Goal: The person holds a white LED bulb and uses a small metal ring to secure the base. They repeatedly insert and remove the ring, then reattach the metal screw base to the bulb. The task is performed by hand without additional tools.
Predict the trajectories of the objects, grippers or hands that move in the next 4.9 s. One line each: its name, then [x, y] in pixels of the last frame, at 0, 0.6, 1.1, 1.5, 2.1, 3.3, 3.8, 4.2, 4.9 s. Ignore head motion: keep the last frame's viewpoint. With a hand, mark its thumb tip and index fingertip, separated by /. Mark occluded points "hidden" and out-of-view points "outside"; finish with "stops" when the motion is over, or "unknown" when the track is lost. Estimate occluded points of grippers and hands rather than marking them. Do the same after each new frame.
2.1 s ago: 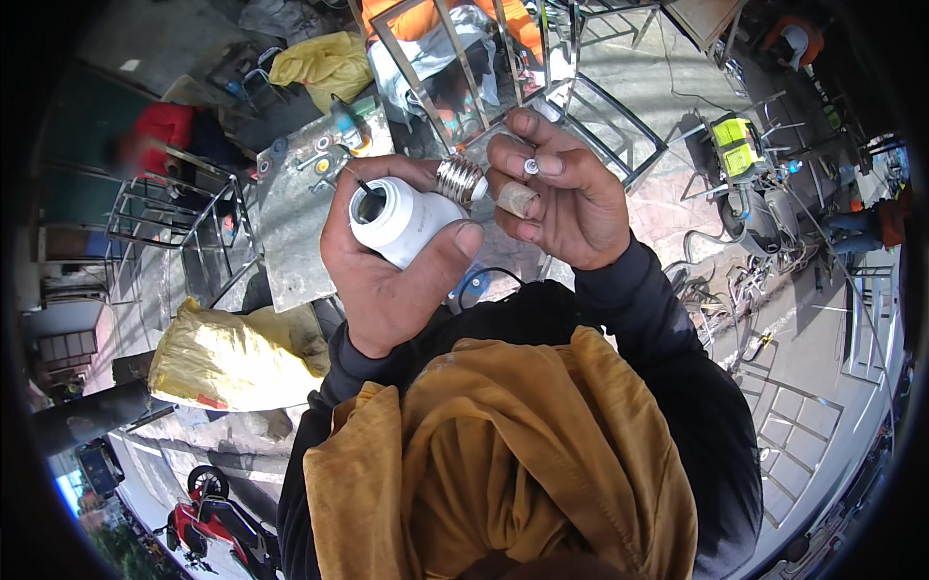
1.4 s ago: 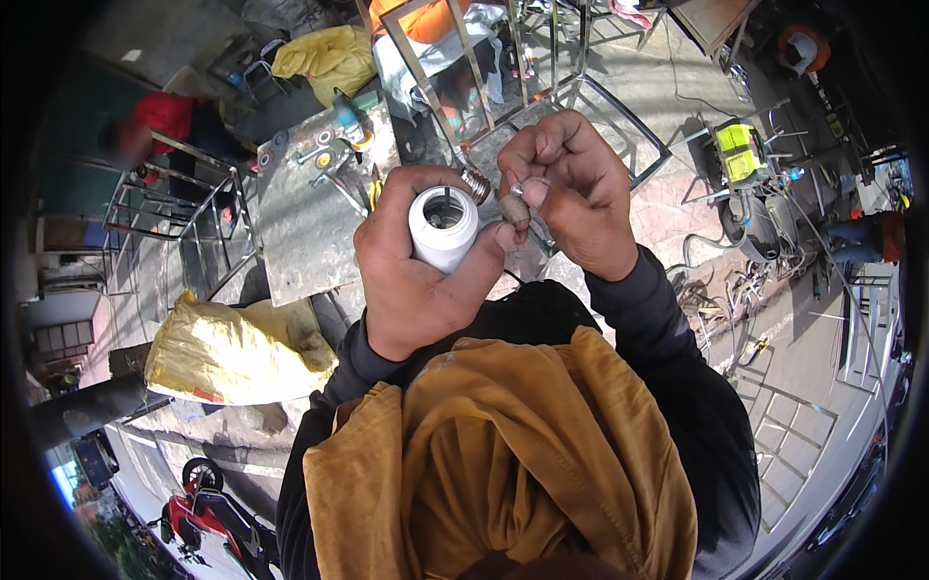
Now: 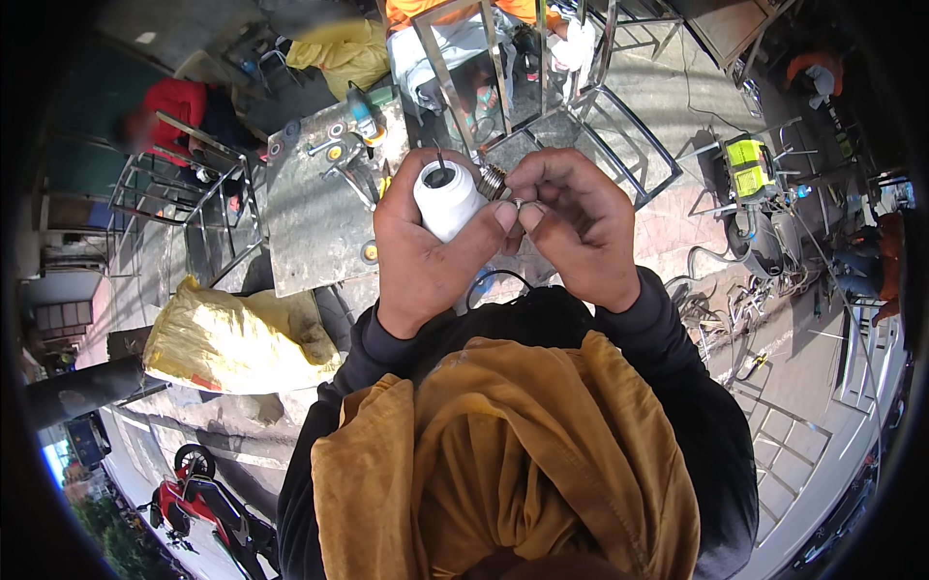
white LED bulb: [450, 203] [489, 185] [472, 221] [395, 243] [385, 213] [303, 304] [318, 339] [296, 286] [491, 330]
metal screw base: [492, 183] [523, 171] [488, 182] [461, 193] [428, 205] [385, 248] [376, 243] [338, 237] [338, 237]
left hand: [506, 213]/[472, 177] [541, 200]/[513, 168] [501, 255]/[486, 214] [419, 283]/[409, 240] [424, 229]/[406, 202] [313, 295]/[311, 301] [327, 329]/[325, 334] [303, 283]/[305, 280] [526, 310]/[536, 314]
right hand: [521, 217]/[512, 184] [567, 212]/[549, 184] [521, 200]/[514, 166] [417, 220]/[411, 199] [456, 180]/[456, 163] [375, 237]/[376, 238] [374, 230]/[376, 233] [357, 226]/[360, 225] [568, 342]/[569, 328]

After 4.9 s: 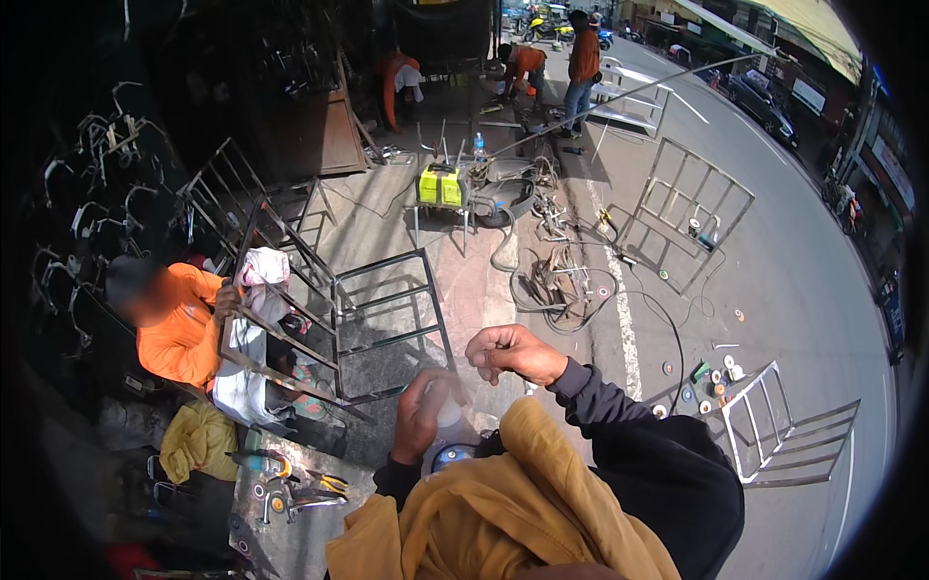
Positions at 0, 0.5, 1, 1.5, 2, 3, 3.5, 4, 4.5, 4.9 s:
white LED bulb: [449, 416] [449, 421] [439, 430] [390, 469] [394, 467] [376, 419] [374, 427] [381, 446] [425, 490] [441, 494]
small ring-shaped metal contact pin: hidden hidden hidden hidden hidden [405, 352] [402, 375] [406, 373] [443, 419] [463, 434]
left hand: [440, 384]/[450, 381] [456, 393]/[457, 389] [456, 421]/[452, 414] [383, 437]/[390, 429] [375, 430]/[384, 422] [392, 407]/[383, 380] [395, 414]/[386, 389] [383, 415]/[385, 399] [420, 442]/[428, 442] [449, 446]/[459, 453]
right hand: [475, 363]/[467, 361] [464, 395]/[457, 388] [464, 413]/[458, 409] [397, 433]/[379, 427] [396, 431]/[376, 420] [414, 352]/[395, 348] [411, 374]/[394, 370] [415, 372]/[397, 372] [448, 412]/[434, 415] [467, 432]/[456, 430]

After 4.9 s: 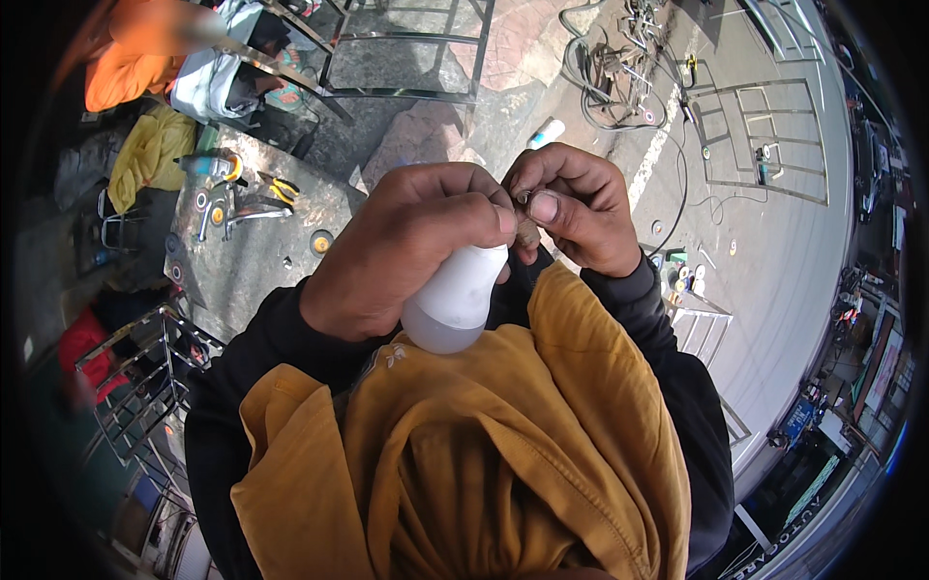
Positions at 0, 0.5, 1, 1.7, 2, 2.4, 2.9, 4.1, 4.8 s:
white LED bulb: [454, 293] [465, 295] [456, 313] [460, 305] [466, 301] [466, 303] [467, 307] [458, 323] [453, 307]
small ring-shaped metal contact pin: [523, 199] [519, 209] [523, 257] [537, 215] [532, 215] [531, 217] [533, 223] [517, 266] [512, 240]
left hand: [505, 216]/[510, 230] [510, 221]/[515, 233] [518, 263]/[520, 275] [512, 244]/[513, 264] [516, 226]/[521, 259] [516, 232]/[520, 252] [516, 237]/[521, 256] [505, 271]/[512, 278] [502, 241]/[502, 262]
right hand: [533, 199]/[512, 185] [530, 214]/[517, 198] [534, 274]/[525, 246] [544, 237]/[525, 211] [539, 225]/[519, 204] [530, 232]/[517, 210] [532, 251]/[523, 218] [516, 286]/[519, 261] [517, 256]/[513, 232]

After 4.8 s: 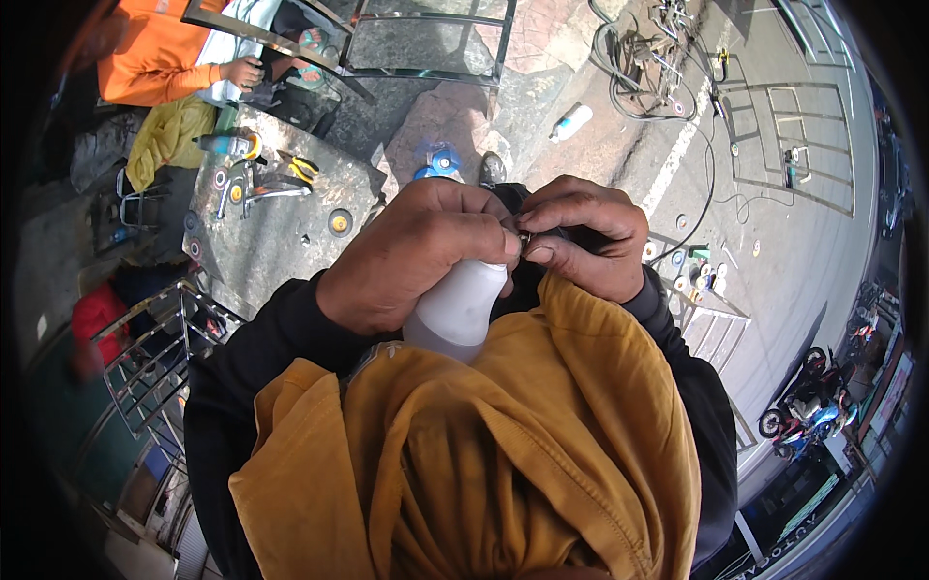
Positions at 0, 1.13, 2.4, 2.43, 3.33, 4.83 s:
white LED bulb: [457, 304] [461, 314] [456, 327] [456, 327] [442, 294] [460, 275]
small ring-shaped metal contact pin: [524, 236] [533, 254] hidden hidden [555, 208] [539, 221]
left hand: [512, 239]/[512, 260] [518, 261]/[516, 270] [517, 283]/[508, 283] [518, 282]/[509, 284] [478, 298]/[482, 248] [497, 278]/[522, 240]
right hand: [529, 253]/[525, 229] [539, 278]/[547, 247] [544, 279]/[539, 261] [543, 277]/[538, 261] [573, 218]/[544, 191] [543, 236]/[532, 206]

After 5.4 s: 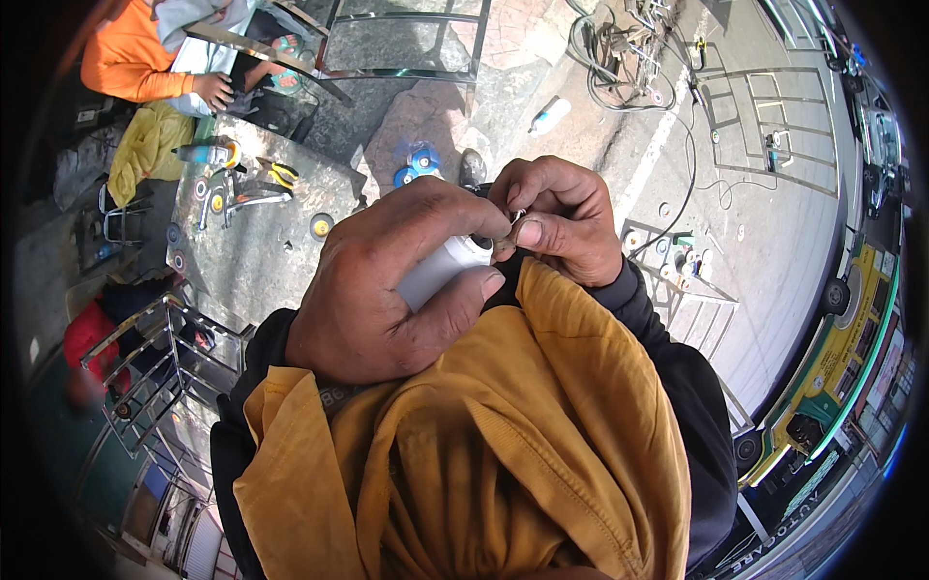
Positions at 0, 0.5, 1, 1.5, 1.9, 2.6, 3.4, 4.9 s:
white LED bulb: [441, 271] [441, 271] [430, 285] [465, 253] [466, 248] [440, 236] [445, 234] [437, 214]
small ring-shaped metal contact pin: [520, 213] [515, 216] [505, 224] [514, 214] [509, 217] [503, 208] [509, 205] [511, 183]
left hand: [482, 275]/[500, 238] [472, 274]/[489, 231] [467, 263]/[479, 237] [466, 259]/[490, 216] [462, 256]/[488, 217] [471, 240]/[486, 209] [481, 240]/[491, 204] [469, 222]/[483, 188]
right hand: [519, 229]/[510, 199] [513, 236]/[513, 203] [507, 235]/[511, 215] [513, 231]/[512, 209] [512, 232]/[509, 208] [508, 223]/[510, 204] [513, 213]/[507, 197] [519, 198]/[508, 169]

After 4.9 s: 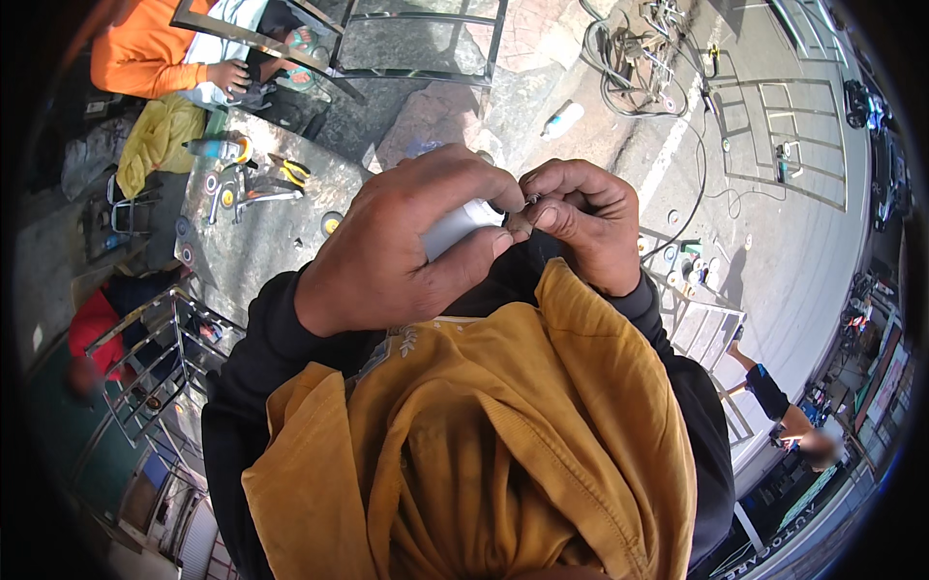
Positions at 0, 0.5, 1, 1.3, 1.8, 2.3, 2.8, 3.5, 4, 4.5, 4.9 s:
white LED bulb: [460, 228] [453, 225] [451, 218] [425, 206] [393, 104] [317, 173] [315, 237] [262, 175] [297, 148] [294, 155] [298, 171]
metal screw base: [298, 242] [298, 242] [298, 242] [298, 242] [298, 242] [298, 242] [312, 253] [186, 231] [221, 106] [226, 108] [225, 118]
small ring-shaped metal contact pin: [533, 199] [526, 198] [525, 192] [538, 162] hidden hidden hidden hidden [223, 99] [221, 109] [227, 113]
left hand: [491, 238]/[506, 204] [496, 236]/[507, 206] [492, 228]/[506, 201] [435, 169]/[449, 105] [396, 109]/[345, 90] [326, 255]/[318, 256] [327, 238]/[318, 241] [173, 253]/[180, 213] [170, 143]/[199, 104] [170, 144]/[198, 111] [166, 153]/[194, 136]
right hand: [540, 214]/[530, 185] [534, 216]/[518, 184] [530, 212]/[519, 176] [551, 167]/[525, 156] [402, 100]/[384, 110] [299, 158]/[295, 172] [291, 213]/[296, 211] [225, 143]/[226, 143] [231, 98]/[225, 88] [237, 116]/[219, 98] [240, 122]/[224, 100]

